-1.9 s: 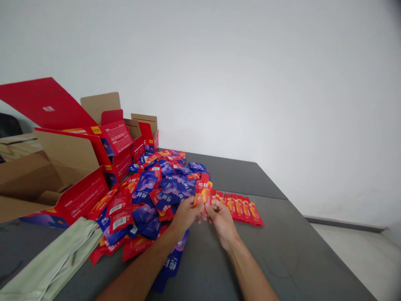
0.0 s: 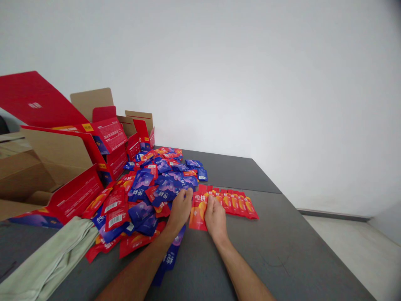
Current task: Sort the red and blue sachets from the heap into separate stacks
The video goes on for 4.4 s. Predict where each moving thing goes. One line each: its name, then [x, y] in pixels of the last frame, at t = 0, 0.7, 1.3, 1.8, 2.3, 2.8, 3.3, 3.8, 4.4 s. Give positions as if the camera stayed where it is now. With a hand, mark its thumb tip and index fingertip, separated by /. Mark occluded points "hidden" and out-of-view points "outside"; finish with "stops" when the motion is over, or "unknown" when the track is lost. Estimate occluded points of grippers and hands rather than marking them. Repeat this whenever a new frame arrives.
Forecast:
red sachet: [200, 209] [227, 200] [247, 203] stops
red sachet: [153, 196] [153, 196] [153, 196] [153, 196] [153, 196] [157, 196] [161, 196] [165, 196] [195, 194]
left hand: [191, 191]/[192, 200] [227, 210]/[229, 206] [249, 215]/[249, 205] [249, 217]/[248, 205] [222, 207]/[224, 198] [168, 201]/[166, 188] [152, 194]/[153, 185] [149, 184]/[156, 186] [185, 188]/[185, 192]
right hand: [211, 197]/[205, 206] [232, 215]/[232, 200] [257, 216]/[251, 209] [256, 218]/[252, 209] [230, 209]/[225, 196] [187, 210]/[182, 200] [163, 219]/[165, 208] [176, 200]/[171, 199] [211, 187]/[208, 190]

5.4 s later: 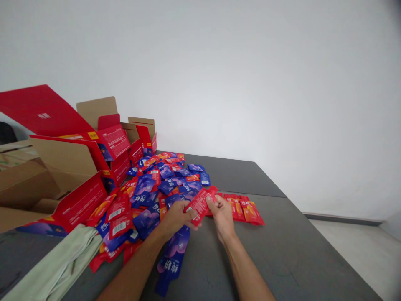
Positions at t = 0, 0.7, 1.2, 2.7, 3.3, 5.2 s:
red sachet: [200, 206] [194, 221] [194, 226] [200, 206] [204, 206] [243, 207]
left hand: [200, 212]/[201, 212] [196, 203]/[196, 208] [196, 206]/[196, 212] unknown
right hand: [210, 197]/[207, 204] [201, 202]/[199, 206] [202, 202]/[201, 209] [213, 195]/[210, 199] [213, 196]/[209, 201] [250, 222]/[246, 201]

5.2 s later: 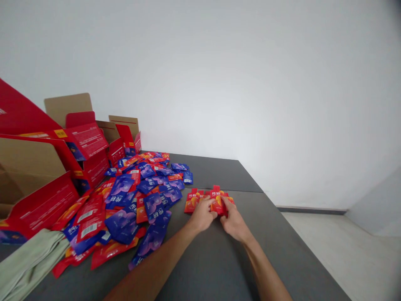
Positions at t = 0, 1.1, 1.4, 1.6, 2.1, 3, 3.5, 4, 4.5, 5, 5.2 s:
red sachet: [142, 209] [142, 209] [142, 209] [142, 209] [142, 207] [143, 204] [171, 200] [166, 209] [167, 204] [171, 192] [174, 193]
left hand: [215, 214]/[218, 199] [219, 213]/[219, 203] [219, 216]/[217, 200] [205, 216]/[206, 200] [142, 204]/[141, 196] [132, 191]/[136, 181] [163, 188]/[166, 189] [162, 189]/[163, 197] [164, 190]/[164, 199] [167, 198]/[165, 189] [171, 210]/[172, 189]
right hand: [223, 215]/[221, 196] [225, 214]/[222, 202] [224, 216]/[223, 200] [215, 213]/[214, 198] [157, 222]/[154, 205] [154, 216]/[152, 203] [175, 195]/[172, 198] [172, 201]/[168, 205] [173, 197]/[172, 205] [174, 196]/[173, 201] [179, 196]/[180, 195]

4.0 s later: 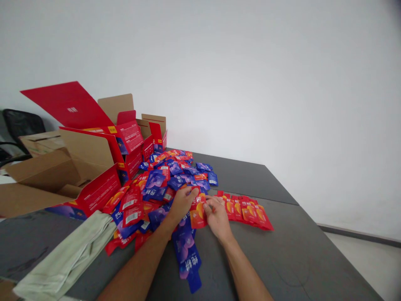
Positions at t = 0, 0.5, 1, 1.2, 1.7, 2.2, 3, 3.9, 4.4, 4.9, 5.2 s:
red sachet: [199, 210] [200, 205] [203, 194] [206, 195] [213, 196] [210, 195] [237, 202] [241, 208] [236, 207] [241, 208] [241, 208]
left hand: [197, 190]/[197, 197] [200, 192]/[198, 200] [201, 199]/[198, 190] [205, 212]/[205, 190] [215, 212]/[211, 193] [212, 210]/[207, 196] [237, 216]/[234, 202] [242, 219]/[238, 208] [221, 212]/[222, 206] [187, 190]/[190, 185] [186, 190]/[187, 186]
right hand: [206, 204]/[202, 207] [208, 200]/[206, 207] [209, 198]/[207, 204] [213, 198]/[212, 198] [218, 208]/[220, 202] [215, 209]/[217, 202] [246, 216]/[245, 207] [251, 221]/[250, 211] [236, 217]/[232, 206] [202, 218]/[198, 200] [202, 219]/[197, 202]

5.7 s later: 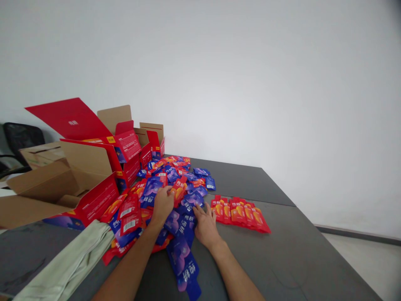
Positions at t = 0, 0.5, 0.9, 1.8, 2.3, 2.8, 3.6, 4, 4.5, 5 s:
red sachet: [179, 191] [189, 205] [183, 214] [188, 212] [199, 200] [209, 200] [233, 208] stops
left hand: [174, 192]/[175, 189] [190, 199]/[191, 197] [185, 195]/[185, 202] [185, 194]/[185, 202] [199, 213]/[197, 207] [210, 215]/[211, 199] [232, 221]/[227, 207] [232, 222]/[227, 210] [232, 222]/[226, 209] [193, 205]/[199, 200]
right hand: [199, 225]/[193, 207] [194, 208]/[193, 213] [187, 217]/[190, 223] [193, 214]/[195, 222] [203, 207]/[203, 210] [215, 215]/[215, 202] [240, 221]/[240, 210] [240, 221]/[239, 211] [238, 223]/[239, 211] [210, 208]/[207, 202]

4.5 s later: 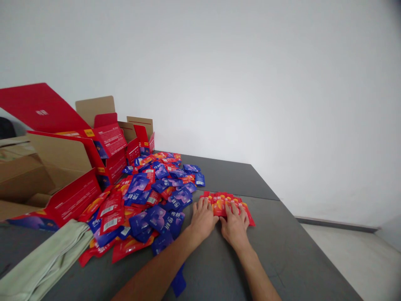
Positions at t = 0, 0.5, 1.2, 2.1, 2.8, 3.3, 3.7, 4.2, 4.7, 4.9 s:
red sachet: hidden hidden [166, 190] [188, 195] [183, 195] [184, 206] [176, 213] [179, 216] stops
left hand: [218, 217]/[214, 204] [180, 201]/[186, 196] [163, 194]/[169, 190] [178, 203]/[183, 192] [179, 200]/[177, 203] [182, 207]/[176, 209] [178, 197]/[177, 202] [179, 198]/[175, 205] [178, 197]/[177, 203] [180, 197]/[177, 206]
right hand: [224, 218]/[226, 206] [196, 204]/[194, 198] [183, 215]/[178, 199] [189, 196]/[185, 200] [183, 206]/[185, 208] unknown

